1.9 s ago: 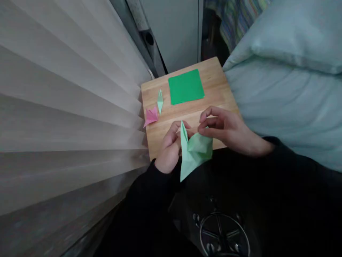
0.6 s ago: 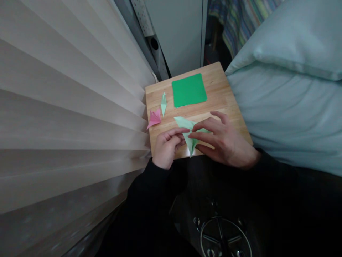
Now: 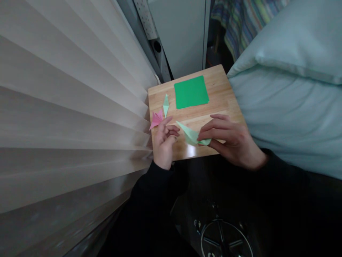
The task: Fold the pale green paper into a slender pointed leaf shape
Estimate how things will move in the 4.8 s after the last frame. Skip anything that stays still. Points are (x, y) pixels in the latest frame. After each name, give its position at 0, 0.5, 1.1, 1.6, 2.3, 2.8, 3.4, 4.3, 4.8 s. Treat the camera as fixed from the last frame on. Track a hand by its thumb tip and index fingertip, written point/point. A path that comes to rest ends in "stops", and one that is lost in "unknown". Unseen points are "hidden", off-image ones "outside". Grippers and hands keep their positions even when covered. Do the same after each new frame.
pale green origami sheet: (194, 137) (198, 147) (195, 144) (196, 145) (198, 147) (193, 140) (198, 144) (198, 144) (194, 150)
left hand: (178, 137)/(174, 117) (197, 141)/(197, 141) (193, 133)/(192, 140) (193, 138)/(195, 147) (200, 149)/(195, 132) (189, 137)/(184, 130) (181, 133)/(200, 123) (194, 139)/(196, 131) (193, 138)/(195, 135)
right hand: (201, 142)/(198, 146) (203, 143)/(202, 140) (202, 148)/(204, 145) (201, 145)/(200, 149) (206, 131)/(211, 128) (202, 133)/(206, 134) (199, 138)/(199, 139) (205, 132)/(211, 135) (203, 135)/(207, 127)

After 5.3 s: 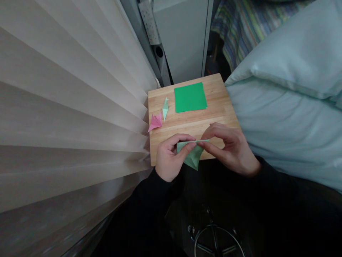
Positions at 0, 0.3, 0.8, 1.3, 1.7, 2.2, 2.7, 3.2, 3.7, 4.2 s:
pale green origami sheet: (193, 153) (194, 155) (193, 159) (194, 158) (194, 161) (194, 156) (193, 159) (189, 153) (195, 151) (192, 150)
left hand: (195, 142)/(195, 142) (196, 143)/(197, 147) (196, 144)/(194, 148) (198, 145)/(196, 148) (198, 146)/(197, 151) (197, 145)/(197, 150) (197, 146)/(198, 152) (199, 147)/(199, 150) (189, 141)/(189, 145) (194, 145)/(189, 144)
right hand: (197, 144)/(203, 149) (197, 145)/(205, 150) (202, 140)/(206, 149) (199, 145)/(202, 148) (200, 146)/(204, 150) (201, 145)/(205, 150) (201, 149)/(204, 151) (199, 147)/(206, 151) (206, 138)/(213, 144) (204, 138)/(210, 142)

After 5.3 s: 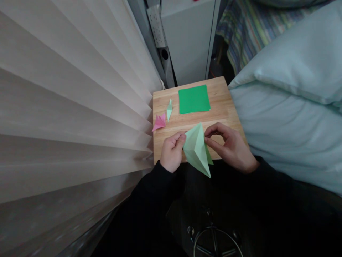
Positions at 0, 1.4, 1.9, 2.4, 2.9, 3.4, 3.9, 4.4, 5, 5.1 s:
pale green origami sheet: (198, 148) (198, 146) (204, 152) (200, 146) (198, 145) (196, 146) (198, 145) (195, 147) stops
left hand: (187, 133)/(192, 142) (185, 134)/(187, 134) (196, 150)/(200, 143) (191, 147)/(194, 133) (197, 146)/(193, 131) (192, 143)/(193, 137) (198, 144)/(192, 130) (189, 142)/(191, 132) (193, 140)/(194, 131) (194, 140)/(194, 129)
right hand: (204, 138)/(206, 137) (209, 126)/(214, 129) (201, 134)/(199, 134) (209, 135)/(209, 131) (206, 139)/(199, 139) (202, 147)/(194, 141) (209, 144)/(208, 141) (205, 148)/(196, 142) (202, 147)/(194, 144) (201, 147)/(194, 145)

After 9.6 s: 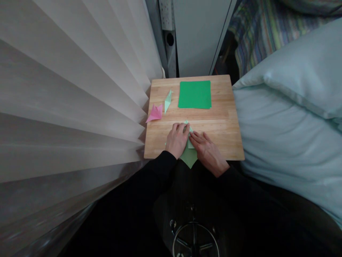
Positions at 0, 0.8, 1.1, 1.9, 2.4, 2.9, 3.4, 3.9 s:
right hand: (200, 146)/(186, 137) (199, 146)/(187, 138) (199, 146)/(187, 138) (201, 145)/(189, 135) (199, 145)/(187, 134) (194, 135)/(188, 130) (196, 140)/(188, 133) (199, 144)/(188, 138)

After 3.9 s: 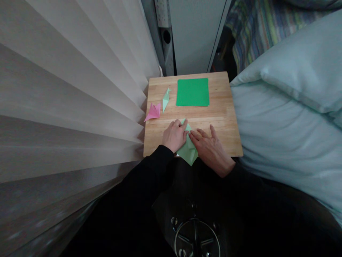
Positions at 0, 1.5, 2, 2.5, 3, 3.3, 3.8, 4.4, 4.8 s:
pale green origami sheet: (188, 143) (191, 144) (194, 139) (194, 140) (194, 143) stops
left hand: (186, 132)/(187, 121) (187, 135)/(186, 133) (190, 137)/(193, 122) (187, 134)/(195, 127) (191, 139)/(193, 123) (191, 140)/(194, 124) (191, 141)/(195, 125) (192, 141)/(196, 126) (192, 141)/(198, 129)
right hand: (197, 142)/(187, 136) (202, 140)/(198, 142) (201, 136)/(193, 126) (204, 137)/(192, 128) (205, 139)/(192, 132) (205, 139)/(192, 132) (208, 139)/(194, 129) (204, 131)/(196, 127) (202, 130)/(196, 124)

